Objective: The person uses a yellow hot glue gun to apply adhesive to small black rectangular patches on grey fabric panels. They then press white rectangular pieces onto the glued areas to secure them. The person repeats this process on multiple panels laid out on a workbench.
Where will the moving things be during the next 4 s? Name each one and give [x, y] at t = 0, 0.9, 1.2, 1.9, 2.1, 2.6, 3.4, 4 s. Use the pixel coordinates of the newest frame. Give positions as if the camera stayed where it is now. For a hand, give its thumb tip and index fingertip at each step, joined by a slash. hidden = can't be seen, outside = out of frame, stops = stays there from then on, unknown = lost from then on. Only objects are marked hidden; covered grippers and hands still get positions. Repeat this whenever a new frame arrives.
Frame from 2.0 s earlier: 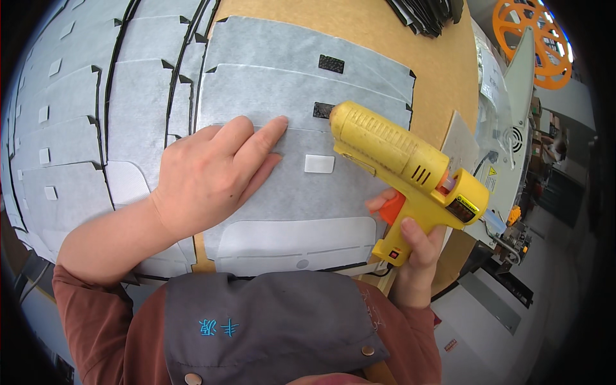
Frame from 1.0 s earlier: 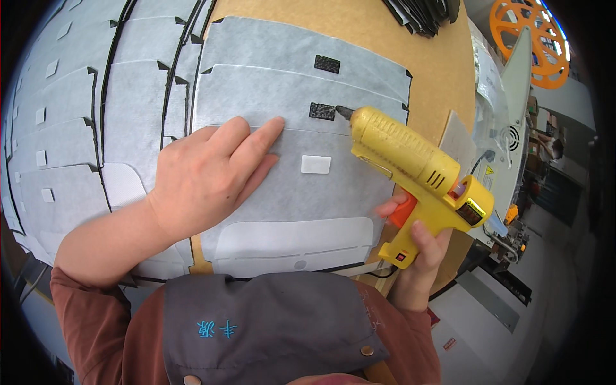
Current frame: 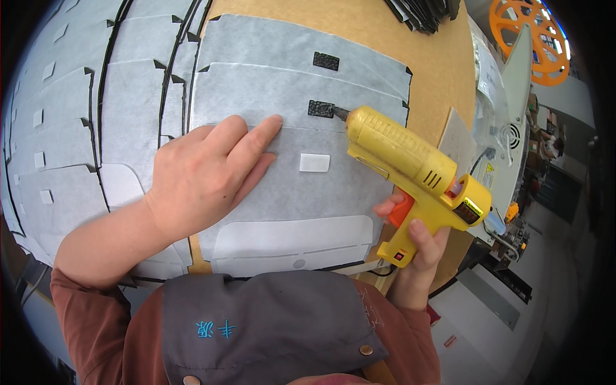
yellow hot glue gun: [418, 175] [413, 177] [455, 189] [446, 192] stops
small white rectangular piece: hidden hidden hidden hidden [292, 279] [303, 245] [298, 214] [324, 137]
bunch of small white pieces: hidden hidden [221, 173] [270, 271] hidden hidden hidden [275, 181]
left hand: [256, 158]/[280, 120] [258, 155]/[278, 115] [226, 221]/[272, 128] [277, 290]/[313, 219] [283, 287]/[326, 217] [291, 245]/[305, 230] [290, 232]/[281, 230] [255, 184]/[252, 186]
right hand: [414, 222]/[409, 177] [428, 219]/[403, 187] [461, 208]/[451, 188] [411, 237]/[417, 235] [316, 271]/[325, 270] [326, 245]/[331, 246] [312, 238]/[314, 229] [337, 147]/[343, 151]

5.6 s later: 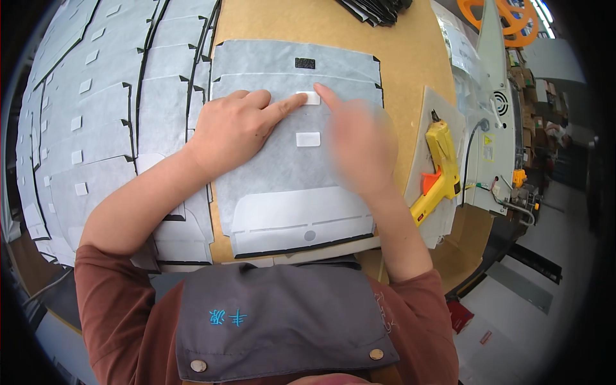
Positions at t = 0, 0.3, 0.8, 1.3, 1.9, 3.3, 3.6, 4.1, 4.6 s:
yellow hot glue gun: [443, 164] [443, 164] [443, 164] [443, 164] [443, 164] [559, 164] hidden [503, 89] [394, 91]
left hand: [273, 114]/[302, 98] [273, 114]/[302, 98] [271, 104]/[292, 84] [237, 123]/[246, 103] [243, 139]/[251, 120] [302, 273]/[304, 253] [274, 297]/[279, 283] [264, 196]/[267, 177] [248, 121]/[253, 83]
right hand: [338, 127]/[319, 100] [335, 128]/[314, 101] [335, 115]/[329, 89] [351, 84]/[362, 76] [412, 114]/[427, 107] [540, 190]/[535, 166] unknown

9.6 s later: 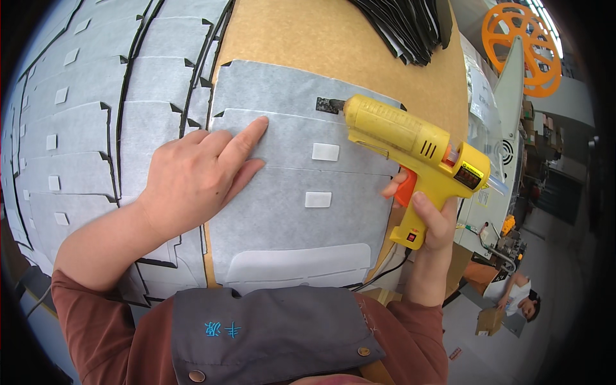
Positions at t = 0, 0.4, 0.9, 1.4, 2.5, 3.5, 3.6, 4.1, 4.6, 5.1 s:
yellow hot glue gun: [420, 154] [423, 157] [423, 156] [421, 162] [423, 163] [421, 157] [416, 152] [464, 185] [448, 196] [446, 195]
small white rectangular piece: hidden hidden hidden hidden hidden hidden hidden hidden [276, 279] [323, 299]
bunch of small white pieces: hidden hidden hidden hidden hidden hidden hidden [222, 181] [245, 278] [297, 292]
left hand: [246, 163]/[264, 119] [245, 163]/[264, 119] [244, 164]/[263, 119] [244, 163]/[263, 118] [244, 162]/[263, 119] [242, 163]/[262, 120] [241, 162]/[261, 119] [218, 216]/[270, 147] [276, 279]/[287, 253] [309, 297]/[327, 281]
right hand: [415, 195]/[411, 157] [419, 198]/[414, 160] [417, 196]/[411, 161] [417, 203]/[412, 164] [416, 204]/[413, 167] [418, 197]/[409, 164] [417, 194]/[404, 161] [470, 206]/[456, 191] [450, 214]/[435, 217] [326, 301]/[339, 295]

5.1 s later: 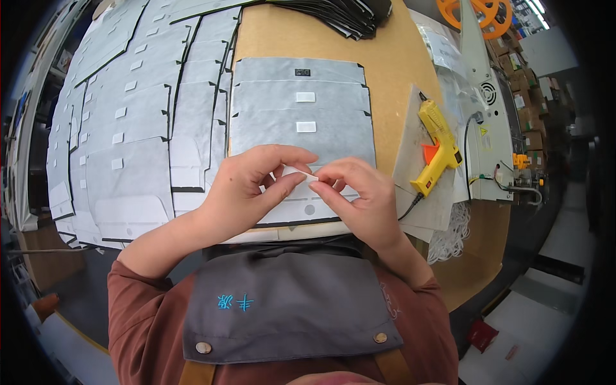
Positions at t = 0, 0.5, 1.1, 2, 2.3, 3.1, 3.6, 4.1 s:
small white rectangular piece: [306, 174] [304, 80] [302, 74] [302, 74] [302, 73] [301, 73] [300, 70] hidden
bunch of small white pieces: [286, 171] [263, 121] hidden hidden hidden hidden hidden hidden
left hand: [297, 179]/[307, 159] [281, 99]/[283, 114] [285, 80]/[287, 73] [281, 87]/[296, 76] [283, 94]/[302, 80] [278, 89]/[298, 73] [264, 60]/[269, 58] [219, 122]/[217, 154]
right hand: [314, 187]/[321, 175] [310, 83]/[319, 87] [307, 76]/[316, 80] [326, 92]/[309, 78] [326, 92]/[314, 73] [322, 95]/[311, 74] [286, 33]/[285, 14] [256, 78]/[254, 55]

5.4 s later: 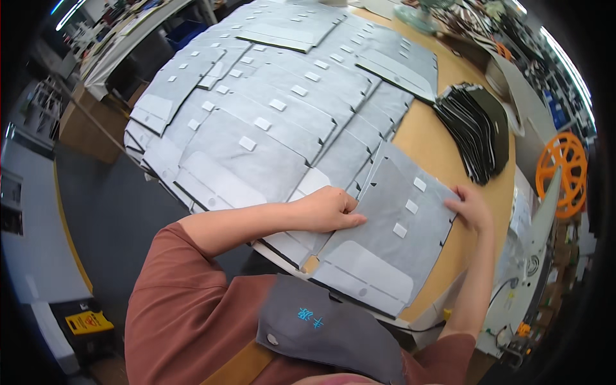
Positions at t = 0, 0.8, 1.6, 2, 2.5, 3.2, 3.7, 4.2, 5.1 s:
set of three overlapping grey fabric panels: [387, 229] [252, 170] [185, 121] [154, 100] [166, 105] [203, 80] stops
small white rectangular piece: [412, 207] [301, 148] [221, 95] [172, 84] [174, 86] hidden hidden hidden hidden
small white rectangular piece: [420, 184] [305, 121] [230, 74] [180, 68] [185, 72] hidden hidden hidden hidden
fabric panel with dark and grey sides: [493, 120] [493, 120] [493, 120] [493, 120] [493, 120] [486, 112] [486, 107] [422, 196] [413, 196]
fabric panel with dark and grey sides: hidden hidden hidden hidden hidden hidden hidden [516, 140] [409, 250]
left hand: [364, 220]/[333, 219] [261, 165]/[247, 169] [166, 102]/[157, 114] [140, 96]/[135, 100] [138, 96]/[134, 97] [258, 178]/[261, 180] [280, 188]/[283, 189] [287, 185]/[292, 188] [304, 177]/[315, 226]
right hand: [443, 204]/[446, 198] [389, 182]/[406, 141] [263, 104]/[272, 103] [206, 69]/[213, 65] [330, 154]/[332, 151] [489, 134]/[501, 128] [499, 116]/[501, 119] [464, 154]/[461, 152] [377, 259]/[389, 228]

